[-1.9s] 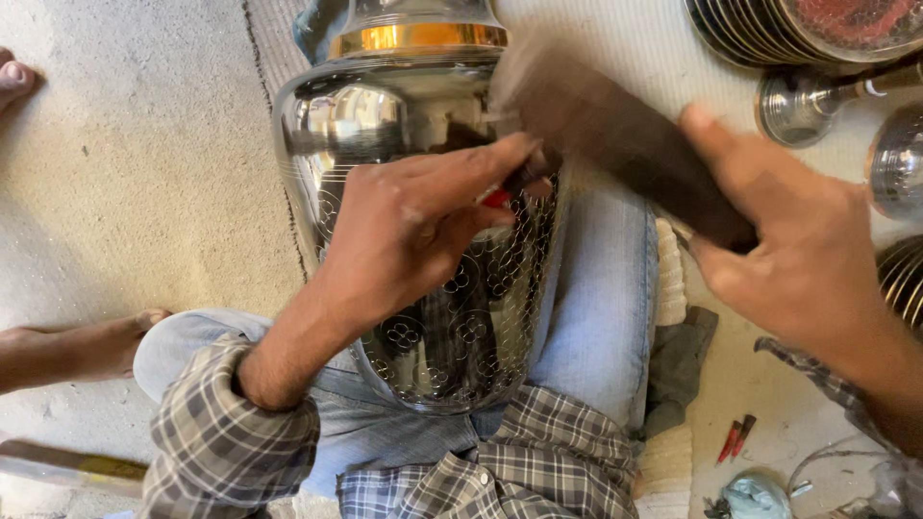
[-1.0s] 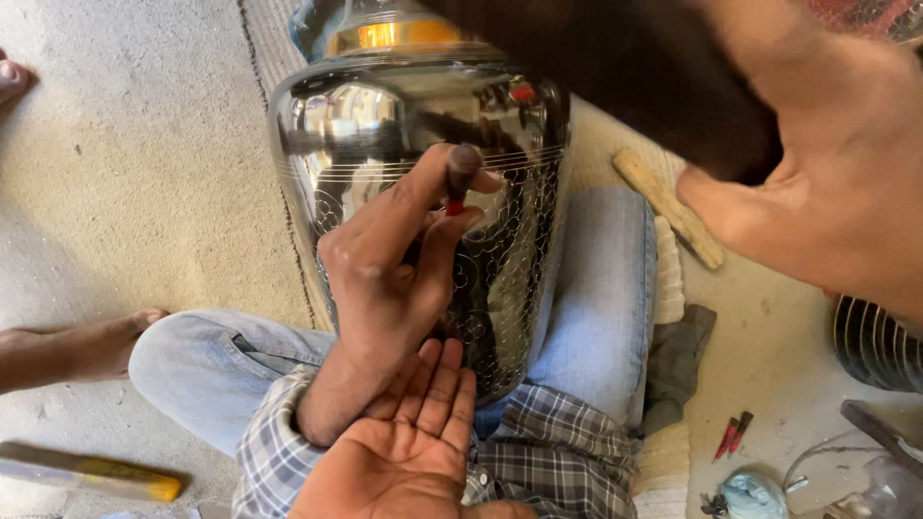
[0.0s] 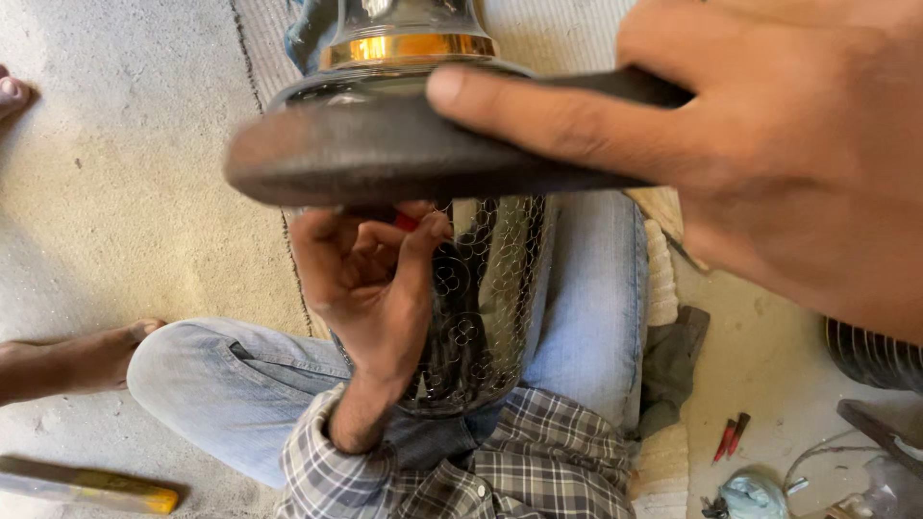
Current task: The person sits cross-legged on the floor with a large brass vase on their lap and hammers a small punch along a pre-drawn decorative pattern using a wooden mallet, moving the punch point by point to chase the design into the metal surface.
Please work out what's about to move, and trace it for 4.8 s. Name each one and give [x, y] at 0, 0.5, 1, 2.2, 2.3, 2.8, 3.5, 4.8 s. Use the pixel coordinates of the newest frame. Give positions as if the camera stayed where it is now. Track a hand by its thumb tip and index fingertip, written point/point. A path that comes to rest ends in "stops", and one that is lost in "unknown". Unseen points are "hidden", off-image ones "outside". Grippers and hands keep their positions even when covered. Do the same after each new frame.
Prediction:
dark wooden mallet: [454, 144] [538, 139] [721, 138] [407, 167] [467, 177] [524, 158] [777, 185] [801, 306]
small metal punch with red band: [407, 219] [449, 205] [530, 216] [411, 244] [411, 238] [454, 220] [543, 235] [515, 216]
left hand: [428, 221]/[366, 197] [461, 207]/[454, 162] [493, 236]/[543, 179] [421, 244]/[376, 224] [421, 233]/[371, 211] [459, 225]/[452, 186] [469, 249]/[555, 213] [473, 234]/[528, 185]
right hand: [672, 138]/[499, 102] [689, 181]/[642, 87] [653, 260]/[718, 165] [670, 192]/[502, 135] [665, 197]/[522, 134] [688, 209]/[610, 118] [648, 281]/[750, 206] [692, 300]/[832, 263]

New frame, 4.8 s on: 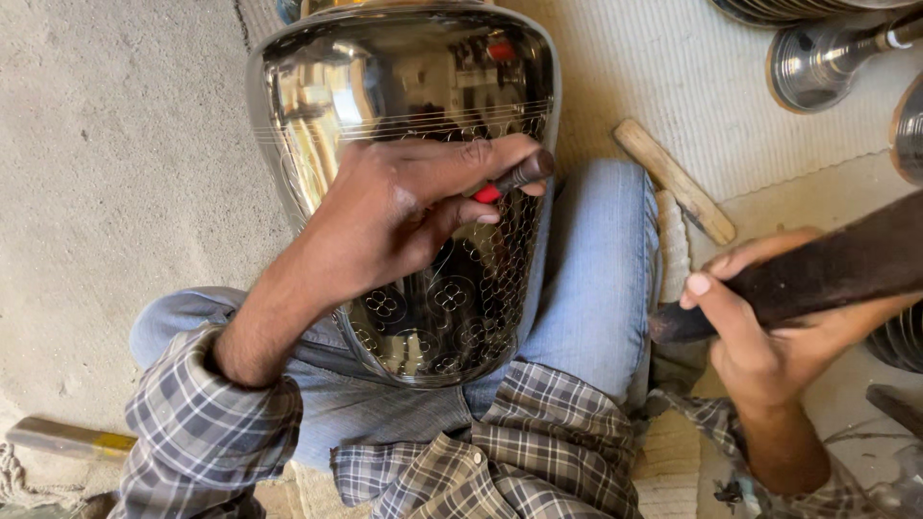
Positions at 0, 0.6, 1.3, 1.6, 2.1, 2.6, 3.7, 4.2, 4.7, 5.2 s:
dark wooden mallet: [822, 274] [533, 83] [394, 144] [493, 100] [536, 133] [706, 171] [803, 288] [679, 125] [484, 150] [444, 171]
small metal punch with red band: [511, 179] [426, 176] [402, 222] [408, 191] [459, 186] [538, 209] [513, 186] [477, 176] [427, 204] [409, 235]
left hand: [469, 200]/[522, 143] [435, 192]/[414, 138] [413, 217]/[354, 191] [433, 197]/[385, 162] [469, 197]/[462, 146] [482, 222]/[555, 190] [476, 203]/[532, 149] [466, 191]/[482, 146] [439, 208]/[403, 156] [421, 230]/[369, 207]
right hand: [702, 270]/[859, 225] [663, 173]/[610, 63] [661, 147]/[500, 106] [690, 159]/[582, 67] [658, 183]/[608, 94] [630, 274]/[698, 193] [669, 295]/[823, 250] [649, 228]/[692, 128] [667, 193]/[564, 107] [692, 183]/[534, 134]

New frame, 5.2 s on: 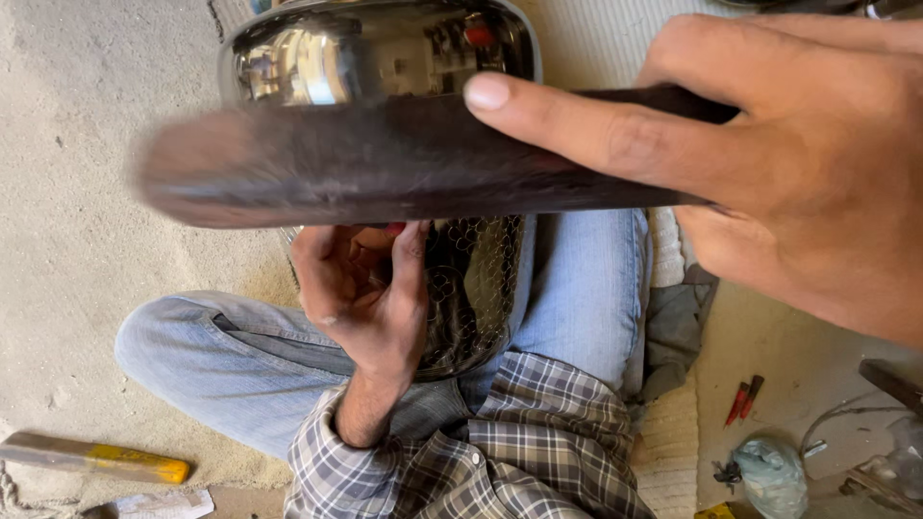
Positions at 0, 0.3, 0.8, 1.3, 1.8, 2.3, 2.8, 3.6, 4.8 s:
dark wooden mallet: [425, 159] [499, 104] [561, 136] [657, 198] [668, 233] [692, 128] [700, 83] [423, 221] [383, 204]
small metal punch with red band: [395, 228] [420, 190] [477, 183] [535, 227] [539, 256] [489, 198] [428, 196] hidden hidden
left hand: [408, 223]/[353, 201] [425, 201]/[397, 152] [470, 200]/[489, 153] [478, 233]/[551, 215] [492, 256]/[568, 246] [457, 214]/[494, 178] [441, 217]/[433, 170] [411, 267]/[314, 270] [411, 242]/[376, 235]
right hand: [676, 161]/[514, 116] [668, 187]/[646, 65] [658, 213]/[680, 127] [604, 287]/[664, 215] [582, 302]/[683, 251] [635, 249]/[715, 149] [662, 177]/[743, 30] [622, 197]/[472, 200] [616, 158]/[431, 157]

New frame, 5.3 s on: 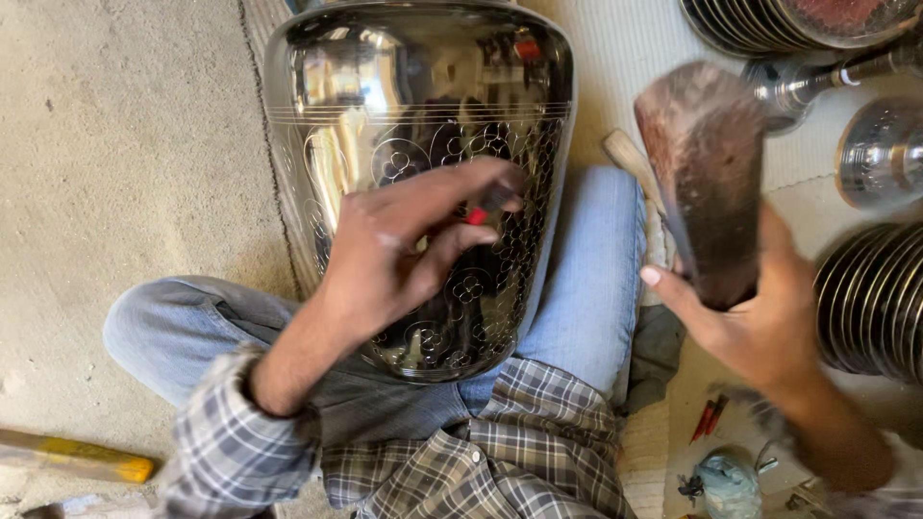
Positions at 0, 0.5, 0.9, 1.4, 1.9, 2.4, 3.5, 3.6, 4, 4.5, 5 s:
dark wooden mallet: [710, 180] [675, 273] [614, 201] [458, 173] [365, 67] [525, 99] [672, 274] [773, 334] [636, 275] [668, 118] [596, 116]
small metal punch with red band: [489, 203] [542, 253] [490, 220] [421, 236] [380, 222] [442, 198] [544, 260] [542, 269] [533, 255] [479, 206] [426, 185]
left hand: [486, 221]/[505, 172] [501, 256]/[568, 236] [464, 225]/[502, 197] [433, 234]/[405, 206] [415, 230]/[356, 205] [453, 220]/[428, 166] [501, 268]/[573, 249] [507, 282]/[581, 264] [478, 246]/[567, 237] [456, 223]/[480, 183] [448, 209]/[421, 150]
right hand: [644, 276]/[695, 189] [662, 298]/[714, 280] [668, 250]/[701, 175] [678, 199]/[511, 157] [655, 145]/[470, 44] [658, 177]/[601, 40] [628, 315]/[699, 274] [641, 321]/[732, 305] [635, 296]/[685, 277] [683, 240]/[695, 134] [728, 192]/[719, 85]

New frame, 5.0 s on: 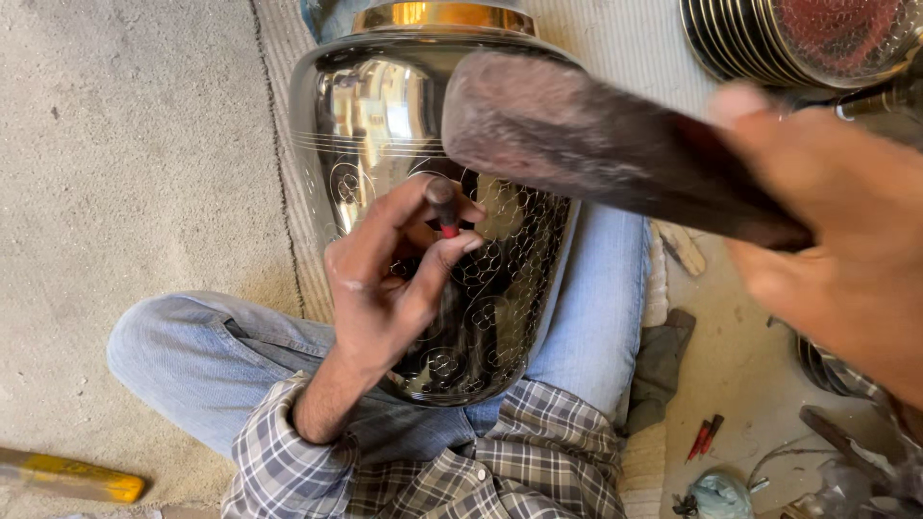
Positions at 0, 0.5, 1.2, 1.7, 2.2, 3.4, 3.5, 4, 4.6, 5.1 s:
dark wooden mallet: [613, 148] [627, 209] [694, 289] [658, 289] [632, 201] [575, 124] [555, 91] [579, 156] [708, 134] [708, 261]
small metal punch with red band: [446, 211] [512, 229] [563, 275] [559, 268] [474, 198] [418, 209] [406, 211] [463, 211] [518, 211] [561, 251]
left hand: [465, 234]/[444, 177] [486, 241]/[528, 200] [514, 275]/[593, 261] [502, 259]/[590, 253] [476, 221]/[493, 168] [453, 222]/[406, 189] [450, 224]/[398, 196] [481, 224]/[460, 175] [499, 233]/[525, 184] [492, 248]/[576, 231]
right hand: [738, 226]/[737, 128] [684, 279]/[705, 188] [639, 331]/[724, 282] [650, 318]/[704, 287] [659, 277]/[688, 191] [753, 162]/[655, 82] [731, 141]/[659, 60] [777, 196]/[684, 97] [699, 251]/[735, 129] [649, 314]/[723, 269]

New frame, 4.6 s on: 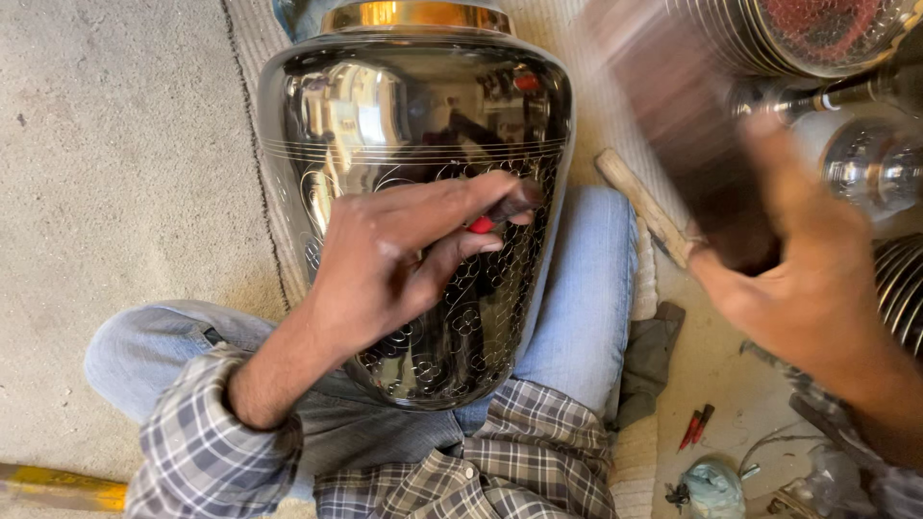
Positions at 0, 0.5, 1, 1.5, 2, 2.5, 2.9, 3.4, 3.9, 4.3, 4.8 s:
dark wooden mallet: [689, 130] [695, 256] [661, 279] [719, 317] [695, 259] [615, 189] [542, 195] [539, 121] [594, 139] [641, 237] [745, 290]
small metal punch with red band: [499, 212] [544, 251] [559, 257] [550, 277] [544, 254] [416, 204] [417, 206] [419, 209] [477, 202] [539, 226] [554, 253]
left hand: [481, 234]/[505, 185] [475, 250]/[559, 231] [523, 275]/[597, 249] [494, 275]/[580, 269] [457, 249]/[559, 230] [445, 224]/[402, 170] [436, 232]/[401, 201] [448, 221]/[408, 187] [482, 218]/[480, 172] [494, 232]/[556, 206] [509, 268]/[582, 249]
right hand: [683, 248]/[715, 125] [637, 309]/[709, 264] [608, 327]/[668, 277] [621, 321]/[644, 313] [626, 296]/[721, 248] [664, 242]/[699, 182] [734, 226]/[625, 148] [730, 178]/[631, 97] [714, 226]/[666, 140] [661, 293]/[727, 227] [630, 321]/[739, 292]

